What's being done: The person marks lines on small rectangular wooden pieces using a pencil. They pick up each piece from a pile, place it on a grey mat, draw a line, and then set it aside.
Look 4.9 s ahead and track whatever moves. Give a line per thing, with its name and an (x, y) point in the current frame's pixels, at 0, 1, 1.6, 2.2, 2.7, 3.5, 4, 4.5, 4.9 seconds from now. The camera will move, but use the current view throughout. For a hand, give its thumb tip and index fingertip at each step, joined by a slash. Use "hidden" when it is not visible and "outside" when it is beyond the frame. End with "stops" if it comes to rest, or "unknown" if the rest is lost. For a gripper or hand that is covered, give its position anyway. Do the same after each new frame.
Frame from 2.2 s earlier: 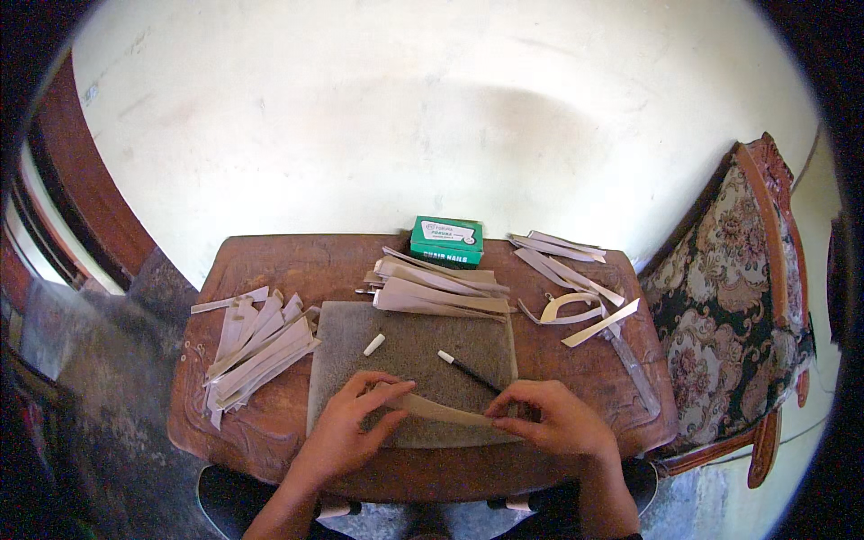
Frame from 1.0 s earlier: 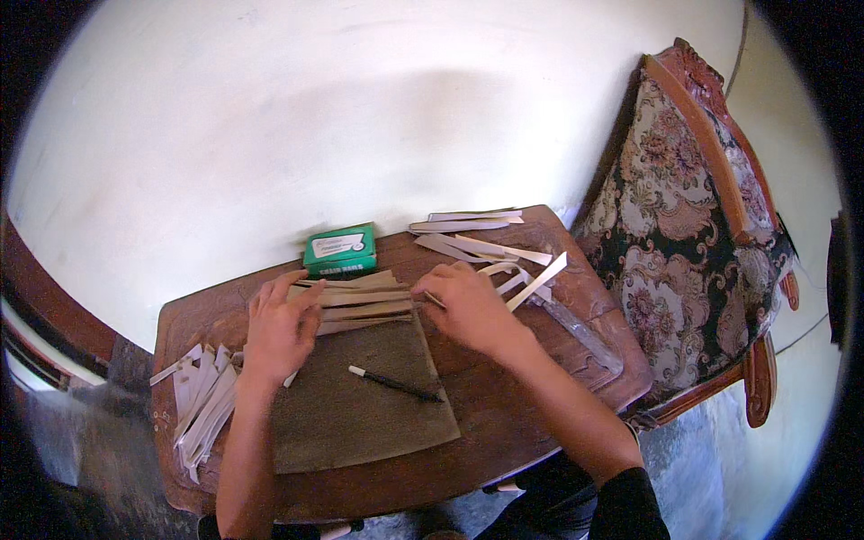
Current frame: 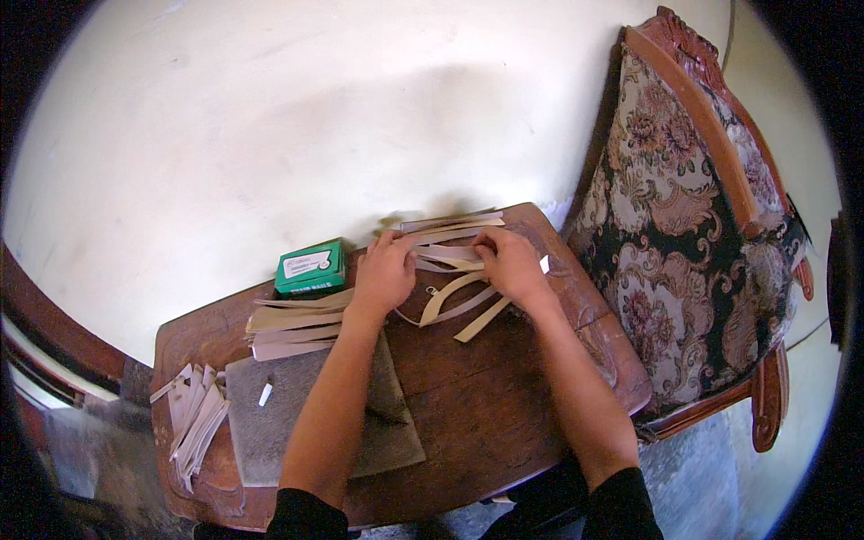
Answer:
tapered tan strip: (440, 236) (353, 440) (357, 448) (358, 445) (356, 442) (336, 434) (324, 434) stops
black pen with white end: (363, 402) (363, 402) (363, 402) (367, 398) (349, 403) (371, 418) (369, 425) stops
left hand: (407, 257)/(413, 239) (306, 442)/(301, 429) (309, 461)/(306, 445) (314, 463)/(312, 442) (319, 463)/(318, 442) (320, 465)/(320, 443) (314, 462)/(313, 442) stops
right hand: (479, 250)/(477, 245) (403, 441)/(393, 428) (414, 456)/(412, 441) (395, 411)/(392, 393) (335, 432)/(342, 410) (332, 434)/(333, 422) stops

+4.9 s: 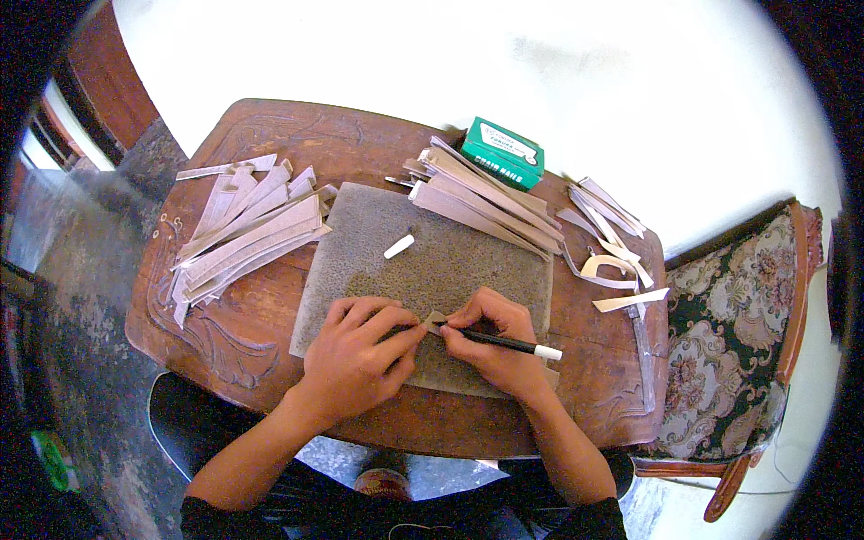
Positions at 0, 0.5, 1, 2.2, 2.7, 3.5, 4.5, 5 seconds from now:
tapered tan strip: (437, 325) (437, 325) (442, 326) (441, 326) (442, 326) (446, 329) (452, 333) (456, 334)
black pen with white end: (498, 340) (498, 339) (505, 338) (500, 342) (501, 342) (508, 344) (508, 344) (524, 348)
right hand: (441, 335)/(458, 326) (441, 334)/(459, 326) (451, 331)/(467, 326) (444, 335)/(464, 328) (446, 335)/(465, 327) (456, 336)/(474, 332) (451, 337)/(475, 331) (465, 337)/(485, 335)

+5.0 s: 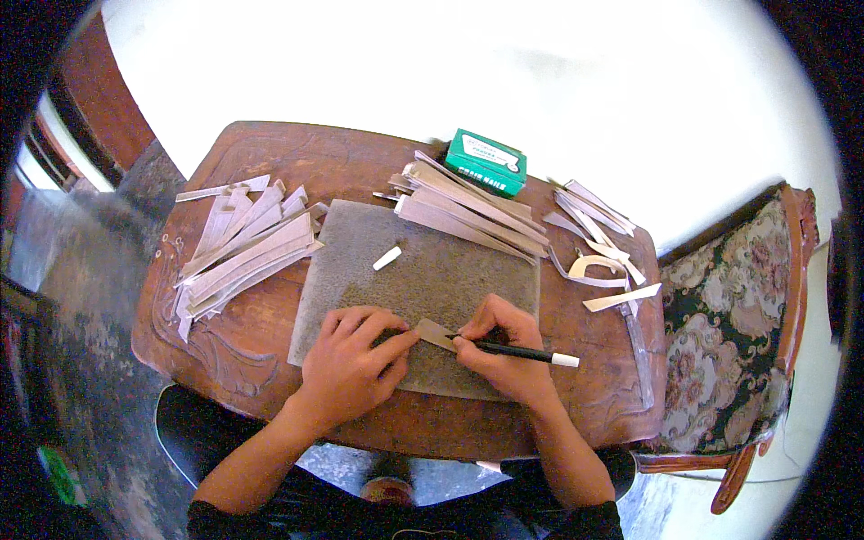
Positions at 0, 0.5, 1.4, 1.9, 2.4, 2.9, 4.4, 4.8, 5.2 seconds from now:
tapered tan strip: (447, 340) (446, 339) (445, 339) (444, 338) (457, 344) (455, 345) (459, 346) stops
black pen with white end: (513, 351) (510, 351) (507, 351) (506, 352) (520, 350) (515, 360) (520, 361) (522, 364) (523, 367)
right hand: (456, 343)/(476, 340) (456, 345)/(475, 341) (453, 348)/(473, 340) (456, 347)/(472, 343) (465, 345)/(481, 335) (466, 352)/(484, 345) (469, 354)/(485, 347) (472, 359)/(490, 351) (471, 361)/(490, 354)

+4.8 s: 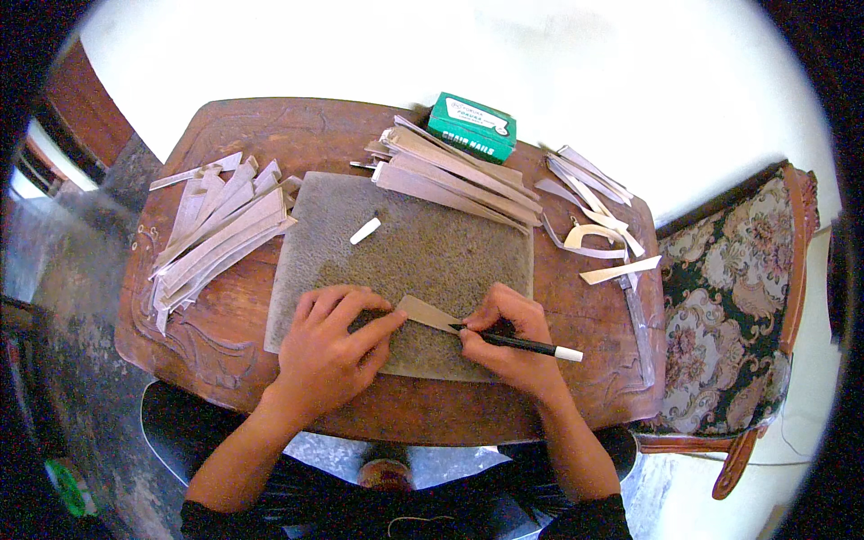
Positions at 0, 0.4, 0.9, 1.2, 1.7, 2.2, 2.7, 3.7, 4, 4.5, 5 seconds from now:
tapered tan strip: (450, 324) (451, 327) (451, 324) (450, 324) (460, 329) (459, 327) (458, 326) (459, 329) (454, 330) (438, 324) (432, 321)
black pen with white end: (516, 342) (517, 345) (515, 341) (515, 341) (531, 350) (525, 348) (526, 347) (532, 343) (528, 344) (518, 353) (507, 347)
left hand: (380, 344)/(399, 316) (380, 344)/(399, 320) (380, 342)/(399, 315) (380, 342)/(400, 316) (378, 341)/(401, 315) (379, 339)/(401, 315) (376, 340)/(401, 315) (378, 337)/(399, 313) (379, 324)/(394, 307) (359, 322)/(373, 302) (364, 325)/(374, 303)

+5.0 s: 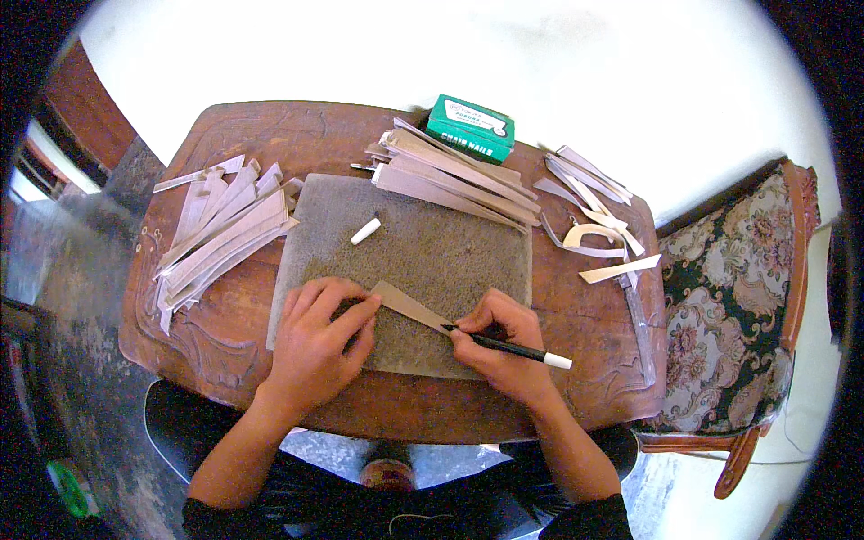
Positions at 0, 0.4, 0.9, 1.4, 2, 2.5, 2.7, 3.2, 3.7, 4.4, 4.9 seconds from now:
black pen with white end: (506, 346) (507, 346) (506, 347) (517, 348) (518, 347) (517, 347) (517, 346) (528, 352) stops
right hand: (453, 339)/(471, 331) (454, 338)/(471, 330) (454, 338)/(472, 332) (463, 338)/(481, 335) (465, 340)/(485, 335) (462, 341)/(483, 334) (463, 341)/(483, 334) (473, 339)/(491, 337) stops

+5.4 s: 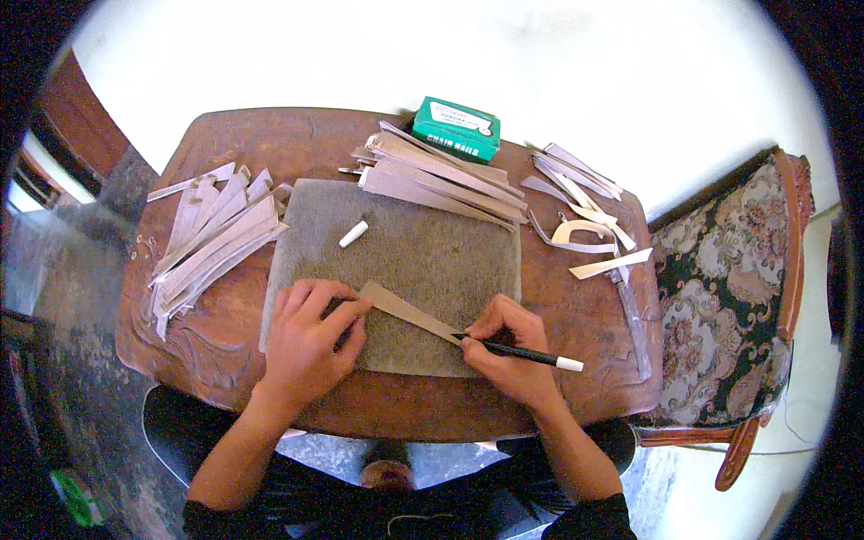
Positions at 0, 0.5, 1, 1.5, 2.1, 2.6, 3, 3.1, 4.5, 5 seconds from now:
left hand: (356, 324)/(363, 306) (376, 342)/(393, 312) stops

